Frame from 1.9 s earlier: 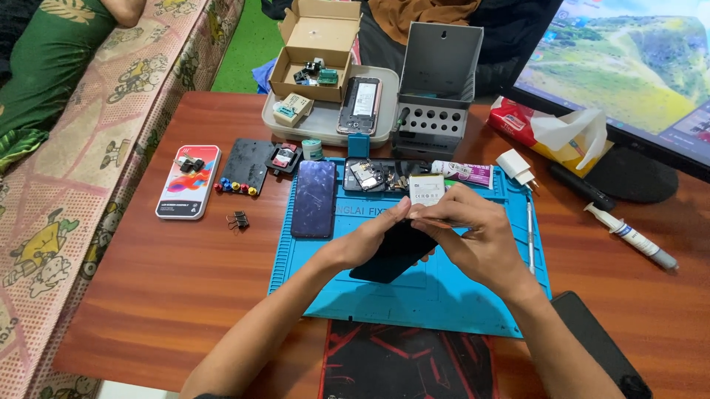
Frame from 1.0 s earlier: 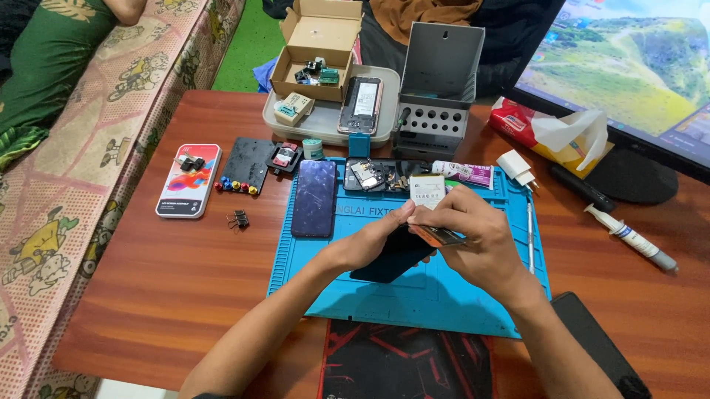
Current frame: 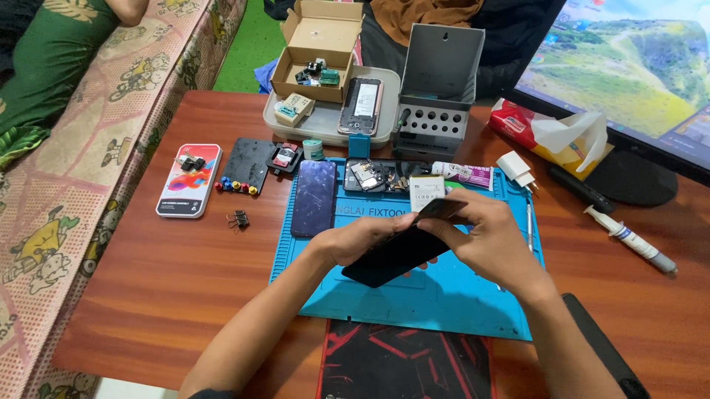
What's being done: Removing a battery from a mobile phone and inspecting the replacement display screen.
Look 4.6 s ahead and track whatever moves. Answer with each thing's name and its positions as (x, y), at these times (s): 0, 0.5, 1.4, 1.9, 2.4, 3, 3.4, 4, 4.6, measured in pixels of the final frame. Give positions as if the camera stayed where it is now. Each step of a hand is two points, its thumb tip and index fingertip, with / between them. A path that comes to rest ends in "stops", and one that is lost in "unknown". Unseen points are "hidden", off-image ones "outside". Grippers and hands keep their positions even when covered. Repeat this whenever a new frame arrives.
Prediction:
black phone display screen: (395, 255) (394, 249) (383, 256) (413, 193) (368, 188) (378, 195) (371, 195) (384, 219) (386, 221)
black phone body frame: (395, 253) (394, 247) (383, 255) (413, 191) (368, 188) (378, 195) (371, 195) (384, 219) (386, 221)
metal pry blade with black and orange handle: (438, 209) (456, 222) (444, 245) (442, 231) (441, 217) (439, 208) (430, 204) (426, 223) (432, 212)
left hand: (413, 216)/(438, 226) (413, 222)/(431, 222) (421, 229)/(435, 232) (335, 144)/(350, 147) (361, 157)/(332, 142) (359, 160)/(359, 142) (329, 149)/(364, 134) (357, 171)/(389, 167) (356, 172)/(391, 168)
right hand: (424, 220)/(422, 221) (443, 226)/(432, 224) (435, 246)/(423, 245) (476, 194)/(479, 180) (406, 222)/(414, 207) (416, 225)/(419, 223) (403, 215)/(406, 216) (409, 240)/(413, 241) (408, 222)/(409, 229)

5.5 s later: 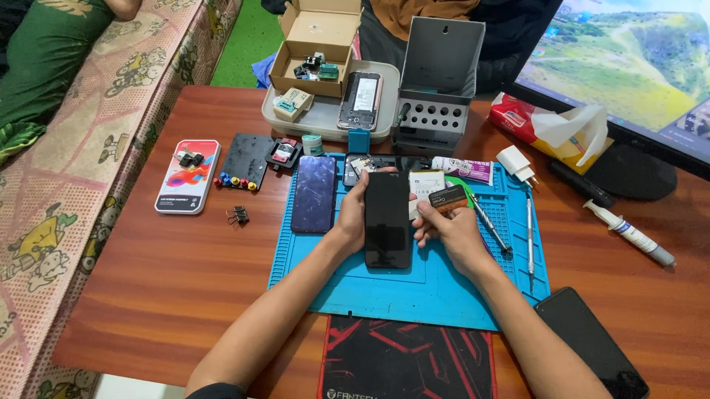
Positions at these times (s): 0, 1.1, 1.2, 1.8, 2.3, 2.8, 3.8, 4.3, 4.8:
black phone display screen: (387, 219) (391, 226) (391, 226) (386, 223) (391, 228) (389, 232) (395, 237) (390, 238) (388, 240)
black phone body frame: (387, 219) (391, 226) (391, 226) (386, 223) (391, 228) (389, 232) (395, 237) (390, 238) (388, 240)
metal pry blade with black and orange handle: (443, 201) (452, 199) (451, 199) (441, 203) (453, 198) (455, 194) (458, 188) (454, 183) (449, 181)
left hand: (363, 168)/(399, 167) (375, 172)/(405, 173) (374, 171)/(405, 173) (367, 169)/(401, 170) (375, 172)/(408, 176) (379, 175)/(411, 180) (385, 178)/(420, 184) (389, 181)/(423, 190) (388, 179)/(422, 192)
right hand: (416, 200)/(418, 212) (425, 198)/(423, 205) (425, 198)/(423, 205) (416, 207)/(416, 217) (428, 195)/(427, 203) (431, 192)/(431, 203) (427, 196)/(427, 203) (429, 193)/(429, 197) (430, 196)/(430, 204)

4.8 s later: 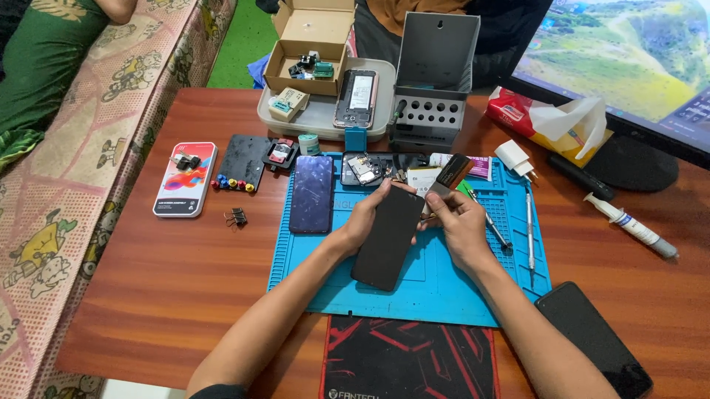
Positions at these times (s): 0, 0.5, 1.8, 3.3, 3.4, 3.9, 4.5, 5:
black phone display screen: (387, 238) (387, 239) (385, 238) (384, 234) (385, 232) (376, 204) (381, 203) (383, 196)
black phone body frame: (387, 238) (387, 239) (385, 238) (384, 234) (385, 232) (376, 204) (377, 203) (381, 196)
metal pry blade with black and orange handle: (447, 177) (444, 177) (429, 180) (444, 159) (435, 172) (426, 239) (433, 241) (433, 241)
left hand: (386, 177)/(420, 189) (390, 180)/(423, 194) (392, 181)/(424, 195) (386, 174)/(421, 189) (383, 171)/(420, 184) (341, 149)/(381, 145) (370, 145)/(372, 141) (392, 164)/(372, 131)
right hand: (428, 193)/(429, 201) (429, 195)/(428, 201) (427, 196)/(426, 197) (442, 180)/(442, 188) (436, 194)/(438, 193) (447, 252)/(446, 240) (387, 251)/(391, 207) (387, 246)/(388, 206)

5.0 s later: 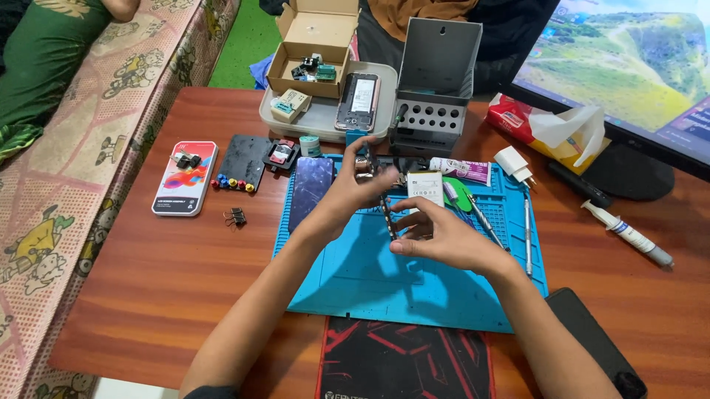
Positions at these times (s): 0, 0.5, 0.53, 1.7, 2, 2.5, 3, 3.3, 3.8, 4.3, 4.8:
black phone display screen: (384, 199) (386, 197) (386, 197) (400, 182) (405, 181) (427, 173) (440, 165) (450, 165) (458, 165) (465, 169) (470, 169)
black phone body frame: (382, 199) (383, 197) (383, 197) (375, 201) (374, 202) (373, 201) (372, 206) (369, 212) (357, 223) (345, 224) (345, 231)
left hand: (394, 169)/(374, 135) (402, 181)/(372, 136) (401, 182)/(372, 137) (393, 179)/(372, 132) (395, 183)/(374, 135) (390, 177)/(369, 139) (386, 190)/(377, 147) (386, 206)/(382, 156) (374, 207)/(377, 167) (365, 199)/(386, 198) (366, 216)/(391, 204)
right hand: (387, 249)/(389, 209) (392, 249)/(391, 215) (394, 248)/(391, 215) (418, 231)/(410, 185) (431, 222)/(417, 179) (451, 191)/(443, 175) (471, 177)/(463, 165) (483, 166)/(475, 159) (500, 158)/(506, 166) (506, 156)/(504, 148) (514, 151)/(506, 145)

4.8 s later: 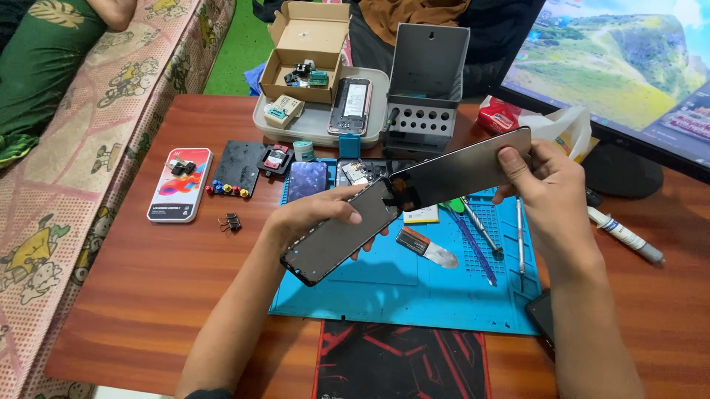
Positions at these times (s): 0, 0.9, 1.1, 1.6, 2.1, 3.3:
black phone display screen: (460, 170) (468, 164) (469, 163) (471, 159) (472, 158) (523, 136)
black phone body frame: (339, 234) (355, 232) (357, 231) (363, 229) (368, 226) (374, 223)
left hand: (359, 218)/(384, 206) (375, 218)/(393, 196) (376, 217)/(393, 186) (381, 213)/(382, 173) (386, 215)/(385, 168) (407, 215)/(399, 174)
right hand: (502, 151)/(495, 146) (512, 146)/(504, 142) (513, 145)/(508, 141) (517, 143)/(513, 139) (516, 144)/(513, 142) (559, 134)/(566, 123)

